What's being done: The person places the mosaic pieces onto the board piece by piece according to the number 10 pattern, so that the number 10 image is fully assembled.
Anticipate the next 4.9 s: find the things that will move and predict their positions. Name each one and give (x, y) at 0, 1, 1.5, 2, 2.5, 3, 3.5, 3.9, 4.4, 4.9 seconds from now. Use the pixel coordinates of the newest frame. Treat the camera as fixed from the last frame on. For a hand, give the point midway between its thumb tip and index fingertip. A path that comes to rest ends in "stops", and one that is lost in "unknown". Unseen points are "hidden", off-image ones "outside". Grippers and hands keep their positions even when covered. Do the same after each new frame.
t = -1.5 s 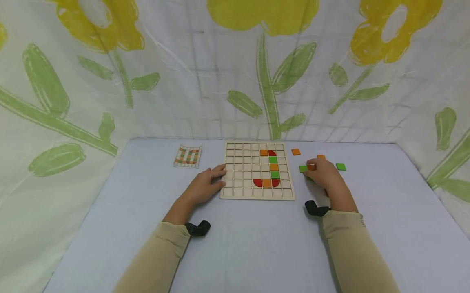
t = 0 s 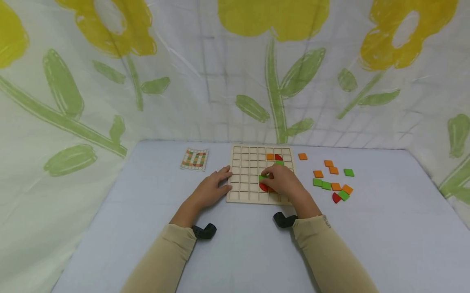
orange square tile: (318, 174) (309, 173) (305, 172) (304, 172) (279, 167) (264, 171) stops
right hand: (257, 179) (310, 165) (304, 168) (301, 172) (276, 168) (259, 170) (259, 171) (275, 162) (304, 165) (308, 177)

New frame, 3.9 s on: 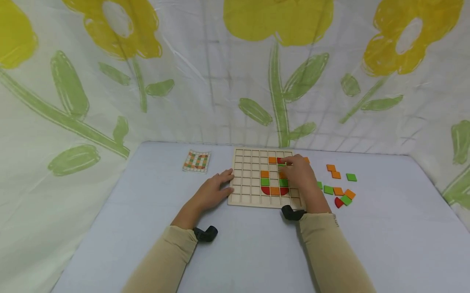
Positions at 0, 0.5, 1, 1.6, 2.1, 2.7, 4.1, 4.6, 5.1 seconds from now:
green square tile: (319, 186) (319, 186) (315, 180) (308, 175) (308, 174) (267, 167) stops
right hand: (277, 165) (306, 168) (310, 181) (304, 174) (304, 174) (263, 167) (295, 155) (326, 162) (335, 200)

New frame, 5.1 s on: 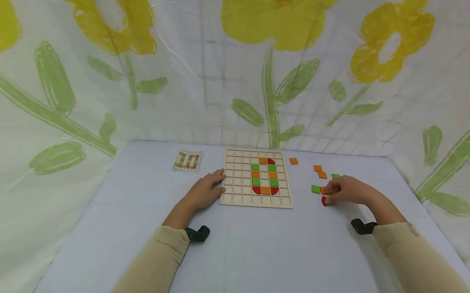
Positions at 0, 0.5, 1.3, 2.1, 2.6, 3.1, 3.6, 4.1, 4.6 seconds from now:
red quarter-circle tile: (325, 201) (322, 199) (257, 158) stops
orange square tile: (294, 161) (294, 161) (294, 161) (294, 161) (294, 161) (294, 161) (294, 162) (288, 158) (247, 155)
right hand: (323, 199) (319, 201) (254, 156) (251, 161) (278, 154) (297, 161) (292, 163) (287, 158) (245, 156)

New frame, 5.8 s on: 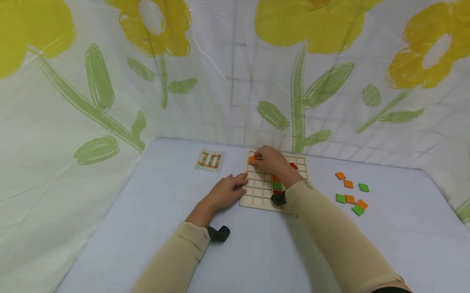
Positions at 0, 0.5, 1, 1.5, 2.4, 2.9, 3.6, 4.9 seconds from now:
green square tile: (363, 187) (363, 187) (363, 187) (364, 187) (364, 186) (351, 176) (266, 163) (260, 161)
right hand: (250, 160) (251, 161) (256, 158) (311, 158) (360, 188) (346, 179) (263, 165) (296, 157)

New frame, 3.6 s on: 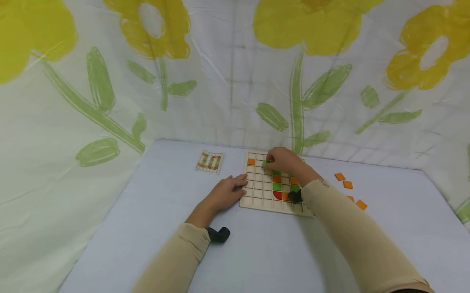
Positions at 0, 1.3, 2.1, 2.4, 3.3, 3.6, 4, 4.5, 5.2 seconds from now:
orange square tile: (340, 177) hidden (338, 175) (336, 173) (269, 169) (259, 168) stops
right hand: (263, 165) (295, 158) (335, 176) (332, 174) (266, 169) (255, 170) (255, 170) (272, 164) (335, 173)

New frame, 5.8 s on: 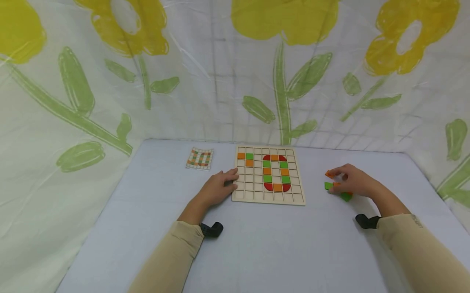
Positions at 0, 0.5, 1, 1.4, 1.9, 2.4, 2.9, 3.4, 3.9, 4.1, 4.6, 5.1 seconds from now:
green square tile: (329, 186) (323, 181) (283, 171) (254, 171) (249, 170) stops
orange square tile: (330, 174) (327, 174) (327, 174) (327, 174) (327, 174) (327, 174) (326, 174) (325, 174) (319, 175) (316, 174) (264, 174) (249, 178)
right hand: (326, 182) (321, 183) (280, 173) (251, 173) (247, 171) (251, 169) (301, 164) (321, 173) (316, 176) (313, 175) (261, 175) (244, 178)

